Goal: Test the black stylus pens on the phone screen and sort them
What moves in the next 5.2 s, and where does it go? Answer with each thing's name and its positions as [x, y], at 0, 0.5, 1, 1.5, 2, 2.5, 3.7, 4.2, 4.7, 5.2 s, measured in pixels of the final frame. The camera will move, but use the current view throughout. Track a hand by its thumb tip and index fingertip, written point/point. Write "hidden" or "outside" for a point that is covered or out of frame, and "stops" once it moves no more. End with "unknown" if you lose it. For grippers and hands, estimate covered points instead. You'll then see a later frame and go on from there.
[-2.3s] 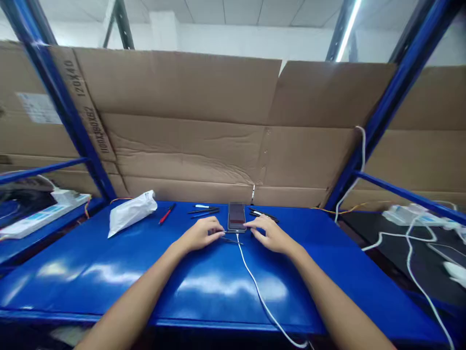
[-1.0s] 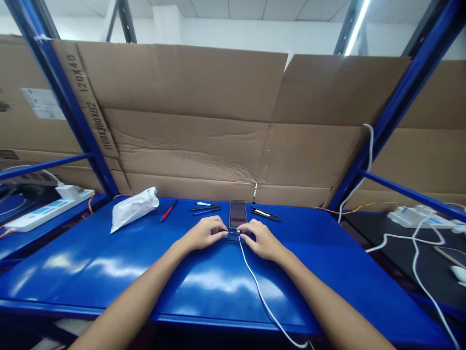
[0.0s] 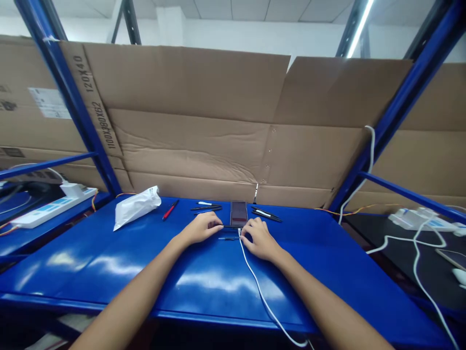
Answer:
thin pen refill: [229, 238] [228, 234] [228, 234] [228, 234] [228, 234] [228, 234] [228, 234] [228, 237] [251, 222] [248, 226]
right hand: [242, 237]/[243, 238] [242, 235]/[242, 236] [233, 241]/[232, 237] [231, 241]/[229, 237] [234, 241]/[226, 243] [245, 229]/[242, 228] [243, 225]/[240, 222] [239, 236]/[238, 238] [261, 222]/[260, 224] [256, 225]/[255, 228]

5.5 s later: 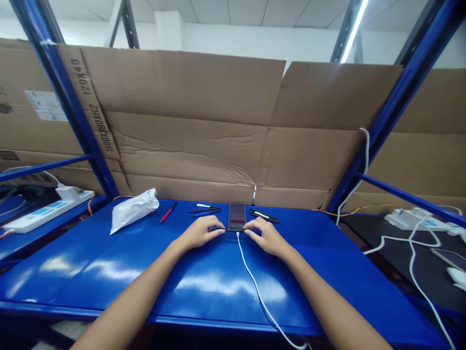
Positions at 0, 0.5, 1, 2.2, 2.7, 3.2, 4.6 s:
black pen: [234, 230] [234, 230] [235, 230] [236, 228] [238, 228] [238, 227] [239, 222]
left hand: [224, 231]/[226, 230] [224, 230]/[225, 229] [224, 231]/[226, 229] [225, 227]/[225, 228] [228, 228]/[227, 229] [228, 228]/[228, 229] [229, 224]/[229, 219]
right hand: [247, 231]/[243, 230] [249, 230]/[248, 232] [248, 232]/[246, 232] [247, 227]/[245, 225] [250, 217]/[248, 234] [248, 218]/[251, 235] [251, 216]/[250, 231]

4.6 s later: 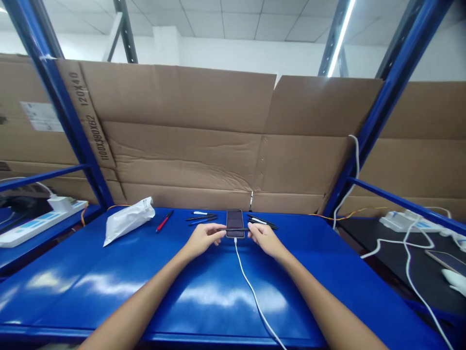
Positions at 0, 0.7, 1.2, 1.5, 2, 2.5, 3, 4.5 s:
black pen: [236, 229] [212, 223] [207, 221] [209, 221] [205, 223] stops
black pen: [262, 225] [262, 225] [260, 225] [260, 225] [231, 238] stops
left hand: [226, 232]/[226, 227] [205, 221]/[205, 222] [198, 223]/[198, 221] [201, 224]/[202, 222] [229, 250]/[234, 234] [226, 242]/[231, 236] [227, 241]/[228, 238] [223, 233]/[221, 244]
right hand: [248, 223]/[248, 238] [273, 228]/[271, 227] [272, 227]/[271, 226] [272, 228]/[271, 227] [248, 225]/[252, 236] [244, 229]/[248, 242] [245, 229]/[248, 244] [245, 236]/[240, 234]

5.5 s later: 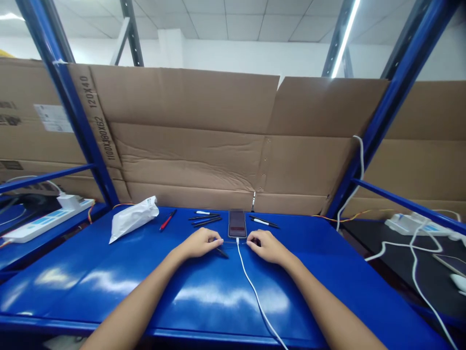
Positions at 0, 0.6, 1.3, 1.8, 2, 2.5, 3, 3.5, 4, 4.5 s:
black pen: [221, 252] [221, 241] [230, 241] [230, 237] [228, 235] [234, 239] [235, 235] [232, 237] [239, 238] [255, 225]
left hand: [225, 241]/[222, 247] [221, 237]/[221, 235] [229, 239]/[230, 240] [225, 232]/[225, 234] [223, 229]/[222, 231] [229, 237]/[231, 233] [224, 231]/[223, 236] [222, 227]/[216, 237] [222, 223]/[211, 238] [224, 226]/[223, 226]
right hand: [248, 244]/[246, 247] [254, 243]/[251, 245] [238, 246]/[237, 247] [244, 248]/[244, 249] [246, 246]/[246, 248] [242, 248]/[238, 245] [248, 237]/[248, 241] [243, 246]/[246, 248] [243, 246]/[245, 247] [248, 233]/[247, 233]

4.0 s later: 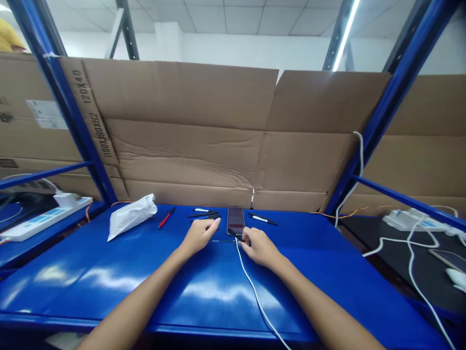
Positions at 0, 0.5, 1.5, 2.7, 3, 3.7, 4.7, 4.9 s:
black pen: [237, 235] [254, 222] [239, 234] [235, 256] stops
thin pen refill: [225, 241] [225, 241] [225, 241] [241, 241] stops
left hand: [220, 221]/[210, 235] [222, 223]/[221, 223] [226, 236]/[231, 232] [234, 245]/[235, 246] [235, 246]/[236, 246] [231, 240]/[233, 239] [234, 243]/[237, 243] [235, 242]/[235, 243]
right hand: [241, 243]/[244, 243] [247, 230]/[246, 230] [248, 238]/[245, 238] [248, 239]/[247, 242] [250, 238]/[249, 241] [263, 256]/[258, 255] [263, 243]/[260, 245] [263, 242]/[255, 244]

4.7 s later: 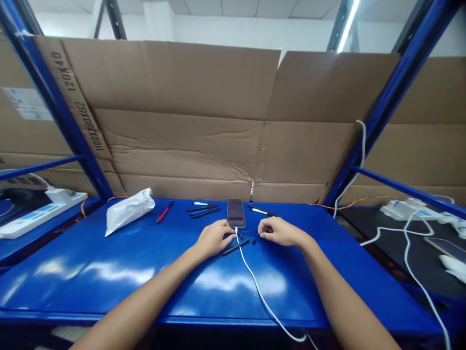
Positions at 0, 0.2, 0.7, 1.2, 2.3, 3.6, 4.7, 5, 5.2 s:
thin pen refill: [242, 232] [242, 232] [240, 230] [240, 226] [237, 228] [231, 235] stops
left hand: [234, 236]/[237, 235] [235, 234]/[235, 236] [232, 228]/[233, 228] [234, 226]/[233, 225] [236, 230]/[236, 230] [222, 236]/[220, 236] [225, 230]/[222, 232] stops
right hand: [263, 235]/[260, 236] [262, 233]/[255, 235] [257, 229]/[252, 225] [248, 225]/[244, 225] [239, 230]/[237, 229] [253, 226]/[252, 229] [246, 231]/[245, 234] [243, 233]/[240, 233] [241, 234]/[236, 231]

